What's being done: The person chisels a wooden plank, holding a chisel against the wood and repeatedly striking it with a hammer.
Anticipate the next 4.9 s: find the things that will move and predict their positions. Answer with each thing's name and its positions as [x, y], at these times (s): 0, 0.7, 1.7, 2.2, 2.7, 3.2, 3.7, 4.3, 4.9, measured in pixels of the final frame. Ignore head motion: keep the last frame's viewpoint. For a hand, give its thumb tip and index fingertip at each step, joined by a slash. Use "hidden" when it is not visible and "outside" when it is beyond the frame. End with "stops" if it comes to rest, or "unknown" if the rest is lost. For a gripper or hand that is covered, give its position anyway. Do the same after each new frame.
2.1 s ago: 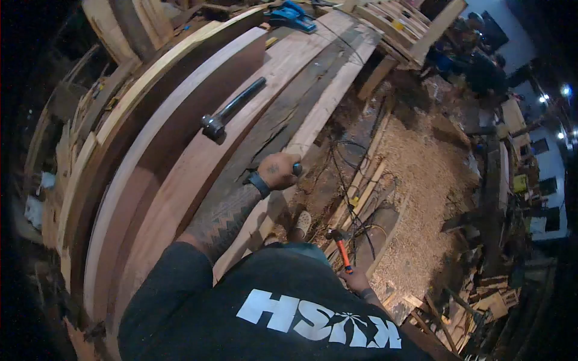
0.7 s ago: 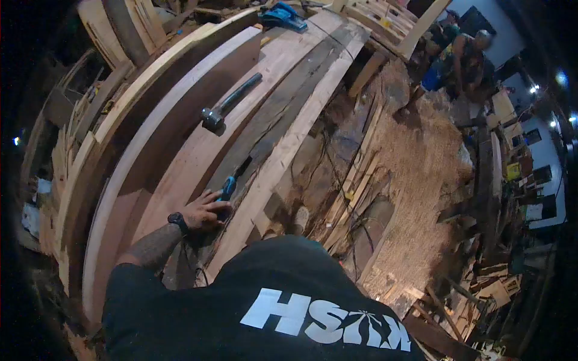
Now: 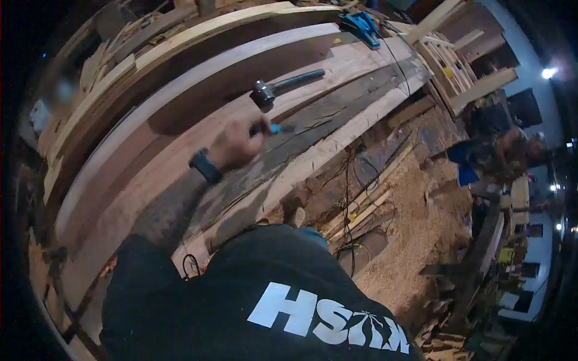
blue-handled chisel: [271, 129] [204, 235] [130, 242] [115, 205] [120, 209] stops
orange and blue claw hammer: hidden [330, 159] [218, 208] [209, 227] [217, 221] [165, 251] [132, 273] [106, 303] [108, 336]
left hand: [262, 135]/[266, 127] [221, 231]/[207, 228] [130, 254]/[123, 245] [140, 223]/[132, 207] [158, 275]/[145, 266] [149, 293]/[144, 290] [123, 287]/[114, 280] [116, 300]/[121, 298] [111, 336]/[112, 335]
right hand: [338, 279]/[344, 280] [343, 188]/[352, 182] [227, 226]/[229, 225] [220, 242]/[221, 251] [227, 246]/[230, 248] [194, 279]/[192, 271] [159, 303]/[158, 293] [124, 326]/[116, 313] [132, 325]/[127, 318]

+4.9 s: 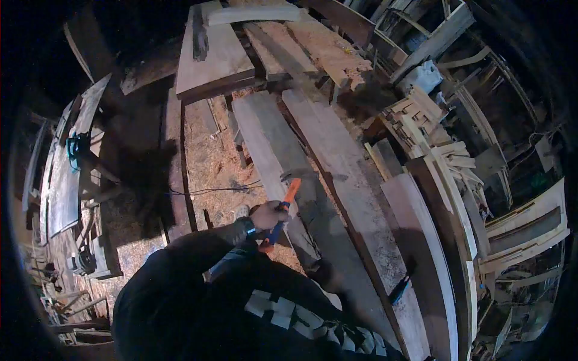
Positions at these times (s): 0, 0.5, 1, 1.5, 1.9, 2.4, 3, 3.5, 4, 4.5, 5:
orange and blue claw hammer: [285, 204] [266, 102] [264, 104] [263, 95] [262, 94] [261, 94] [256, 85] [259, 88] [256, 88] [258, 80] [266, 62]
left hand: [288, 217]/[286, 215] [265, 108]/[265, 111] [259, 107]/[261, 110] [256, 97]/[251, 99] [256, 95]/[251, 101] [262, 93]/[258, 97] [254, 84]/[249, 90] [258, 86]/[257, 93] [257, 87]/[255, 92] [228, 98]/[240, 86] [271, 68]/[269, 68]
right hand: [308, 275]/[312, 265] [296, 202]/[302, 205] [294, 193]/[295, 189] [307, 175]/[317, 166] [297, 147]/[305, 151] [303, 169]/[312, 170] [302, 162]/[310, 165] [300, 157]/[308, 160] [297, 158]/[305, 162] [296, 162]/[306, 159] [297, 156]/[310, 157]

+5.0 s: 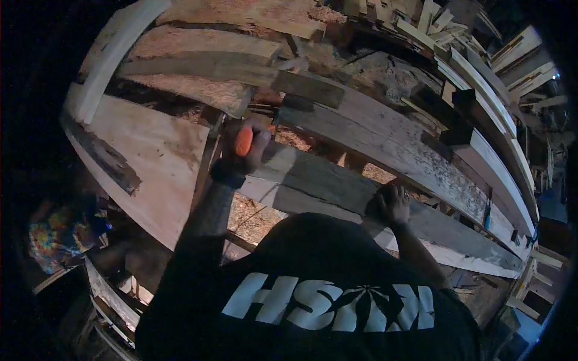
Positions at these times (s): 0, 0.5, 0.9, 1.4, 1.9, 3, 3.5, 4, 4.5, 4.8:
orange and blue claw hammer: [246, 137] [250, 146] [251, 149] [259, 154] [319, 167] [312, 195] [322, 187] [321, 150] [331, 161] [337, 182]
left hand: [267, 142]/[263, 143] [270, 142]/[267, 143] [270, 156]/[257, 133] [253, 121]/[248, 116] [262, 130]/[254, 134] [264, 130]/[258, 128] [262, 135]/[256, 135] [299, 212]/[304, 206] [309, 173]/[314, 154] [305, 170]/[305, 147]
right hand: [379, 197]/[389, 186] [346, 186]/[345, 167] [256, 161]/[246, 136] [261, 165]/[259, 153] [322, 190]/[319, 181] [307, 236]/[311, 228] [309, 238]/[310, 228] [327, 182]/[331, 174] [327, 193]/[331, 188] [324, 225]/[327, 215]

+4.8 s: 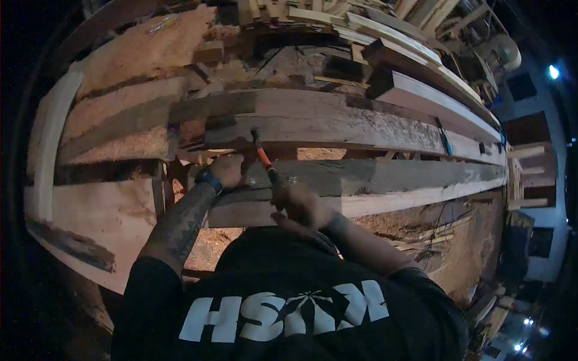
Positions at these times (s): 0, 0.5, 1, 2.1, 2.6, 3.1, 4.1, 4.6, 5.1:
orange and blue claw hammer: [272, 171] [291, 164] [314, 184] [330, 149] [332, 172] [332, 148] [330, 184] [314, 181] [359, 173]
long gray and pale wooden plank: [384, 183] [384, 183] [384, 183] [391, 183] [393, 185] [396, 181] [402, 184] [395, 185] [400, 184]
right hand: [280, 217]/[277, 206] [314, 210]/[316, 201] [324, 233]/[323, 228] [332, 174]/[336, 183] [332, 207]/[344, 212] [336, 146]/[340, 152] [344, 228]/[346, 212] [316, 228]/[317, 215] [359, 219]/[358, 217]

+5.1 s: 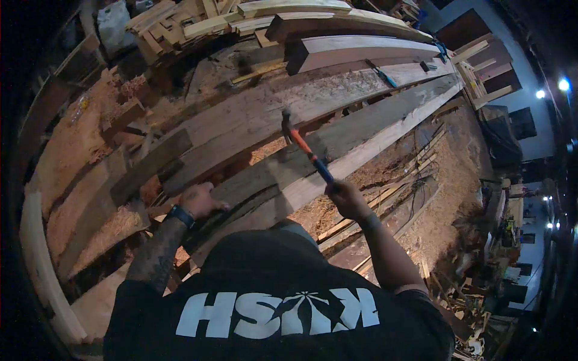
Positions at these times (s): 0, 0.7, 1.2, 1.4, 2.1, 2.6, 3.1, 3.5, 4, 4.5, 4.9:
orange and blue claw hammer: [310, 153] [310, 154] [312, 147] [313, 146] [322, 122] [313, 98] [320, 126] [330, 144] [338, 143] [350, 127] [347, 119]
long gray and pale wooden plank: [357, 140] [358, 134] [350, 127] [351, 129] [356, 125] [354, 118] [365, 124] [376, 131] [381, 124] [388, 118] [389, 114]
left hand: [227, 208]/[211, 188] [223, 201]/[208, 184] [240, 214]/[243, 196] [280, 220]/[289, 212] [283, 224]/[286, 215] [286, 225]/[294, 219] [279, 224]/[282, 218] [287, 208]/[294, 191] [266, 175]/[249, 158] [275, 173]/[252, 161] [274, 170]/[250, 158]
right hand: [331, 194]/[329, 193] [334, 198]/[327, 194] [326, 172]/[335, 163] [330, 169]/[337, 160] [340, 141]/[334, 138] [325, 73]/[324, 86] [339, 129]/[343, 139] [335, 164]/[343, 162] [359, 169]/[358, 156] [370, 145]/[367, 138] [371, 135]/[369, 129]

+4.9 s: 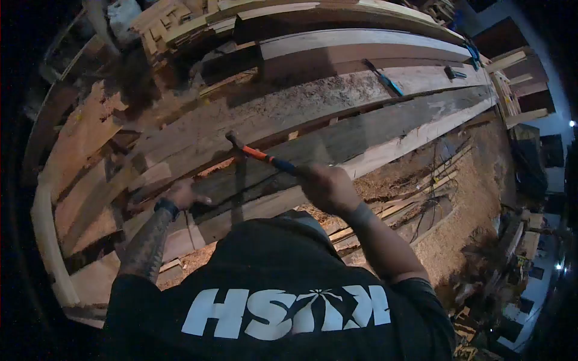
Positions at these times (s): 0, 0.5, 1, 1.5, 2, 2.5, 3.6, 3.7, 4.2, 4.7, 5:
orange and blue claw hammer: [270, 159] [280, 159] [302, 156] [292, 154] [285, 141] [257, 111] [290, 153] [291, 155] [314, 149] [354, 142] [354, 137]
long gray and pale wooden plank: [357, 144] [355, 144] [369, 145] [352, 136] [352, 132] [342, 122] [366, 138] [363, 140] [374, 137] stops
left hand: [208, 202]/[194, 184] [208, 205]/[192, 185] [208, 207]/[193, 184] [256, 215]/[265, 197] [294, 217]/[303, 206] [295, 217]/[302, 207] [247, 188]/[238, 160] [249, 191]/[242, 161] stops
right hand: [304, 182]/[303, 172] [317, 175]/[312, 165] [341, 172]/[335, 162] [323, 174]/[328, 165] [327, 182]/[328, 180] [270, 138]/[278, 135] [311, 185]/[313, 165] [316, 185]/[319, 167] [344, 176]/[344, 163] [376, 173]/[378, 164] [377, 165]/[379, 157]

